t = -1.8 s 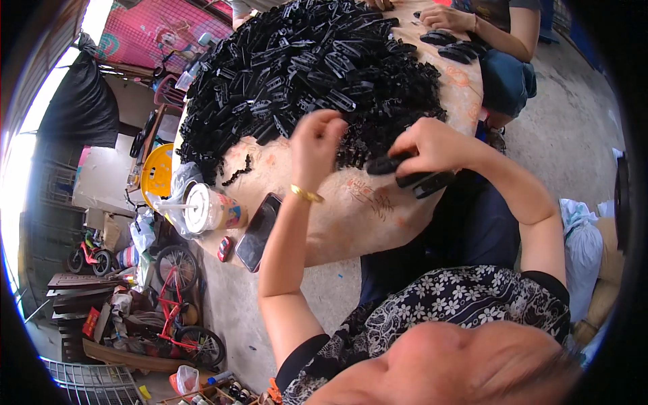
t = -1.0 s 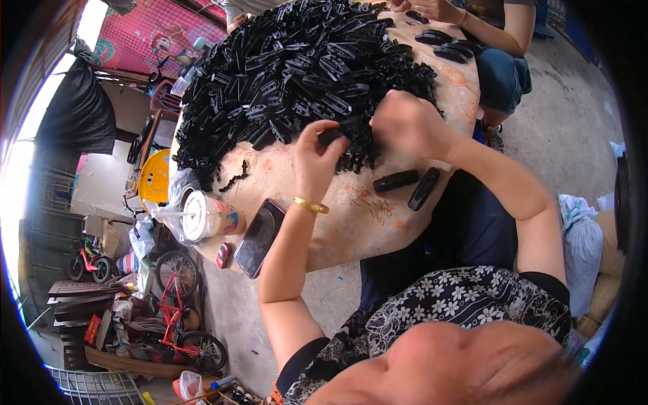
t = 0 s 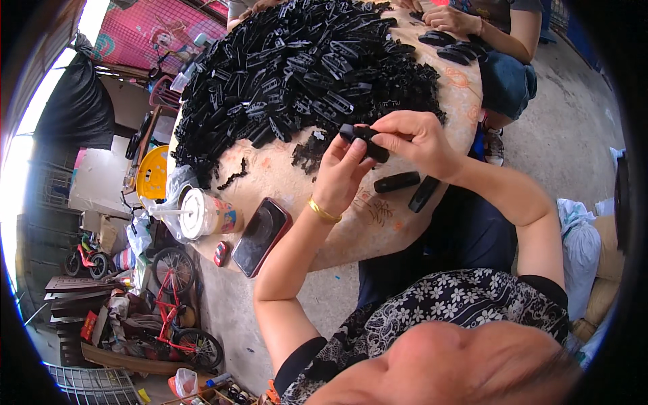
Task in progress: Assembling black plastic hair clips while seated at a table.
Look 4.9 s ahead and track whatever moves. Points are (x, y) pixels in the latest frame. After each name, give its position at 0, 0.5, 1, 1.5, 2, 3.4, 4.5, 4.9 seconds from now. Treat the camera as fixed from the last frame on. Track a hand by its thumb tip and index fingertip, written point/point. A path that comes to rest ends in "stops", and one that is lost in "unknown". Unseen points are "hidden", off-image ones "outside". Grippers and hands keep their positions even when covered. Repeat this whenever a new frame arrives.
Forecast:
black plastic hair clip: (397, 182) (397, 182) (397, 182) (397, 182) (397, 182) (397, 182) (397, 182) (402, 203)
black plastic hair clip: (363, 143) (366, 164) (373, 157) (394, 176) (399, 182) (399, 182) (399, 182) hidden
black plastic hair clip: hidden hidden hidden hidden (292, 116) (369, 162) (395, 171) (388, 179)
left hand: (358, 140)/(362, 125) (358, 141)/(377, 150) (377, 169)/(373, 144) (296, 121)/(269, 114) (284, 111)/(288, 118) (358, 143)/(377, 149) (258, 86)/(240, 93) (273, 91)/(262, 94)
right hand: (379, 140)/(374, 132) (393, 155)/(375, 148) (388, 159)/(375, 140) (402, 175)/(403, 162) (376, 156)/(377, 149) (393, 151)/(381, 150) (404, 174)/(403, 165) (395, 222)/(379, 193)

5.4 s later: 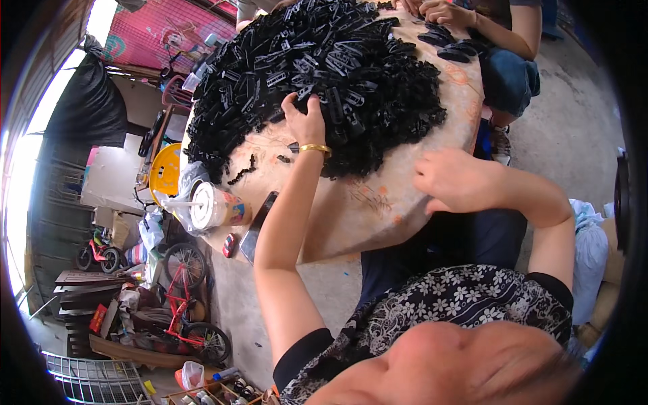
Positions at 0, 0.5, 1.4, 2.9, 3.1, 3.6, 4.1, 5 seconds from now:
black plastic hair clip: (302, 102) (290, 95) (361, 145) (360, 140) (366, 142) (398, 186) (403, 195) (403, 195)
black plastic hair clip: hidden hidden hidden hidden hidden hidden (321, 123) (361, 142)
left hand: (316, 95)/(300, 94) (299, 93)/(290, 93) (375, 153)/(365, 138) (370, 149)/(366, 132) (375, 153)/(367, 134) (308, 132)/(302, 109) (327, 129)/(316, 112) (371, 148)/(369, 131)
right hand: (435, 208)/(425, 189) (378, 173)/(371, 164) (380, 135)/(376, 128) (394, 154)/(387, 147) (389, 151)/(382, 135) (415, 192)/(410, 174) (398, 156)/(393, 145) (391, 150)/(381, 143)

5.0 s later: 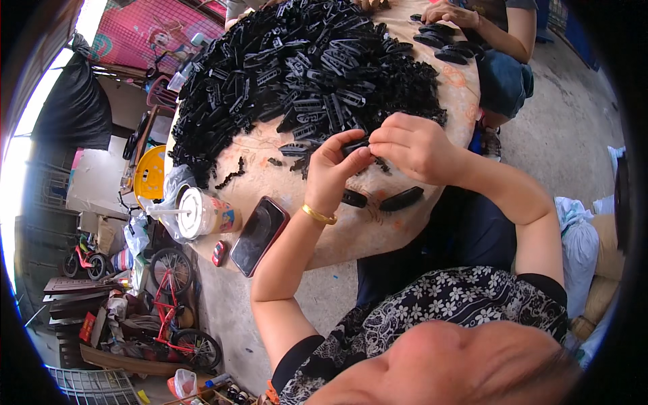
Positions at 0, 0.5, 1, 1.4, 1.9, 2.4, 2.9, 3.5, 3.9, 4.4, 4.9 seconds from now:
black plastic hair clip: (357, 146) (376, 163) (400, 190) stops
black plastic hair clip: (352, 197) (352, 197) (331, 145) (353, 142) (357, 151) (370, 154) (400, 180) stops
black plastic hair clip: hidden hidden hidden hidden hidden hidden hidden (334, 134) (363, 148) (362, 144) (365, 164)
left hand: (364, 151)/(361, 134) (358, 188)/(356, 151) (340, 159)/(337, 138) (353, 153)/(348, 135) (364, 155)/(362, 138) (371, 162)/(361, 137) (291, 155)/(294, 141) (320, 136)/(320, 121) (364, 155)/(357, 134) (359, 148)/(357, 135) (354, 143)/(371, 152)
right hand: (385, 154)/(376, 146) (394, 171)/(386, 155) (386, 169)/(389, 159) (383, 142)/(383, 134) (386, 159)/(376, 151) (384, 161)/(373, 141) (401, 159)/(391, 152) (383, 134)/(383, 129) (377, 142)/(373, 132) (378, 146)/(374, 137) (391, 162)/(378, 155)

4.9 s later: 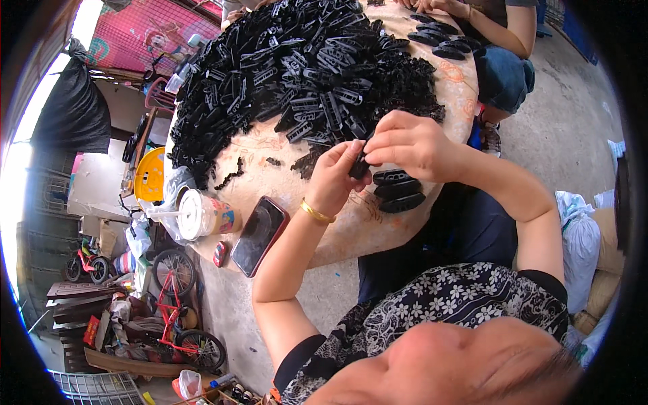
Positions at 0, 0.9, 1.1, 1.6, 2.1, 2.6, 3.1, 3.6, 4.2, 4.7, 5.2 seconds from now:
black plastic hair clip: (361, 163) (388, 159) (389, 172) (390, 182) stops
black plastic hair clip: hidden hidden hidden (297, 122) (366, 145) (352, 145) (380, 160) (386, 167) stops
black plastic hair clip: hidden hidden hidden hidden hidden hidden hidden (313, 110) (349, 135) (358, 148) (357, 147)
left hand: (351, 141)/(369, 149) (346, 149)/(338, 127) (301, 139)/(295, 120) (307, 131)/(297, 115) (369, 157)/(363, 137) (362, 150)/(359, 132) (346, 126)/(327, 111) (312, 124)/(306, 107) (366, 152)/(355, 120) (373, 162)/(366, 139) (369, 155)/(367, 136)
right hand: (388, 159)/(375, 153) (396, 166)/(395, 152) (397, 165)/(397, 150) (392, 129)/(391, 123) (380, 137)/(374, 130) (381, 150)/(373, 138) (390, 167)/(388, 148) (390, 131)/(392, 124) (382, 118)/(375, 120) (378, 129)/(367, 122) (375, 146)/(367, 133)

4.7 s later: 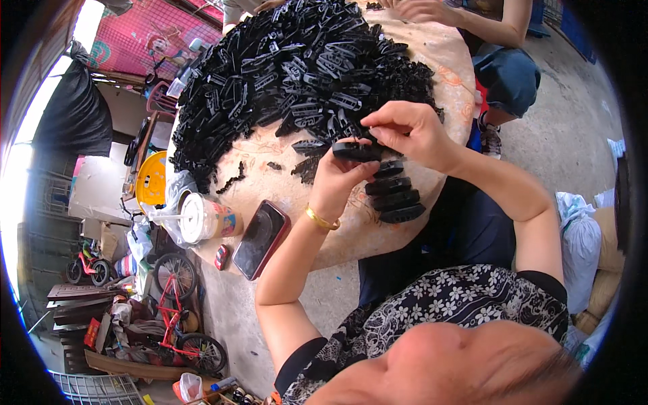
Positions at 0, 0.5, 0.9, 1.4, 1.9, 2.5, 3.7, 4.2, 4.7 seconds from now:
black plastic hair clip: (357, 152) (356, 151) (358, 146) (364, 164) (371, 162) (394, 159) hidden hidden hidden
black plastic hair clip: hidden hidden hidden hidden hidden hidden (354, 145) (360, 167) (363, 159)
left hand: (372, 166)/(365, 143) (368, 159)/(366, 141) (359, 152)/(362, 137) (351, 145)/(372, 149) (373, 173)/(368, 152) (303, 153)/(307, 136) (359, 151)/(356, 131) (350, 145)/(371, 146) (364, 173)/(360, 147)
right hand: (377, 133)/(366, 127) (374, 150)/(366, 138) (376, 143)/(370, 136) (386, 153)/(371, 147) (386, 164)/(372, 146) (389, 132)/(385, 118) (376, 145)/(370, 139) (384, 161)/(372, 157) (379, 163)/(366, 143)

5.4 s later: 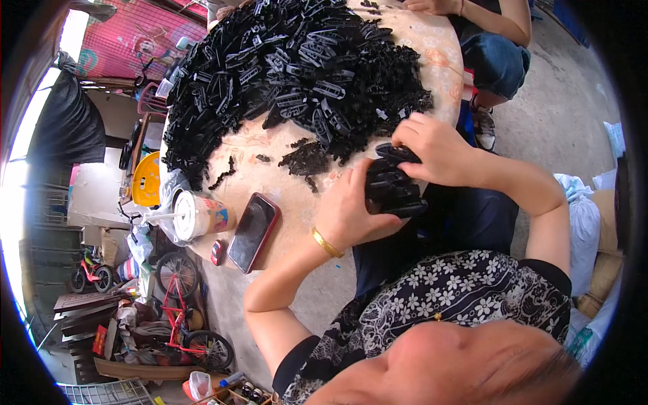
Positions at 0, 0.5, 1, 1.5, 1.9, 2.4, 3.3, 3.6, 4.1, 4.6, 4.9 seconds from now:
black plastic hair clip: hidden hidden hidden (293, 121) (341, 137) (353, 142) (342, 138) (338, 140) (362, 143) (382, 188) (382, 188)
black plastic hair clip: hidden hidden hidden hidden hidden hidden hidden hidden hidden (286, 117) (304, 116)
left hand: (394, 220)/(369, 161) (442, 178)/(456, 154) (286, 105)/(289, 92) (292, 125)/(291, 114) (343, 140)/(339, 123) (357, 151)/(350, 129) (351, 145)/(346, 128) (345, 140)/(343, 126) (348, 140)/(343, 125) (293, 127)/(291, 113) (320, 126)/(304, 115)
right hand: (407, 166)/(403, 146) (457, 163)/(456, 149) (359, 184)/(338, 176) (364, 168)/(351, 156) (361, 120)/(348, 113) (362, 131)/(356, 125) (362, 139)/(357, 129) (363, 146)/(357, 131) (379, 155)/(373, 143) (371, 153)/(367, 149) (363, 128)/(367, 116)

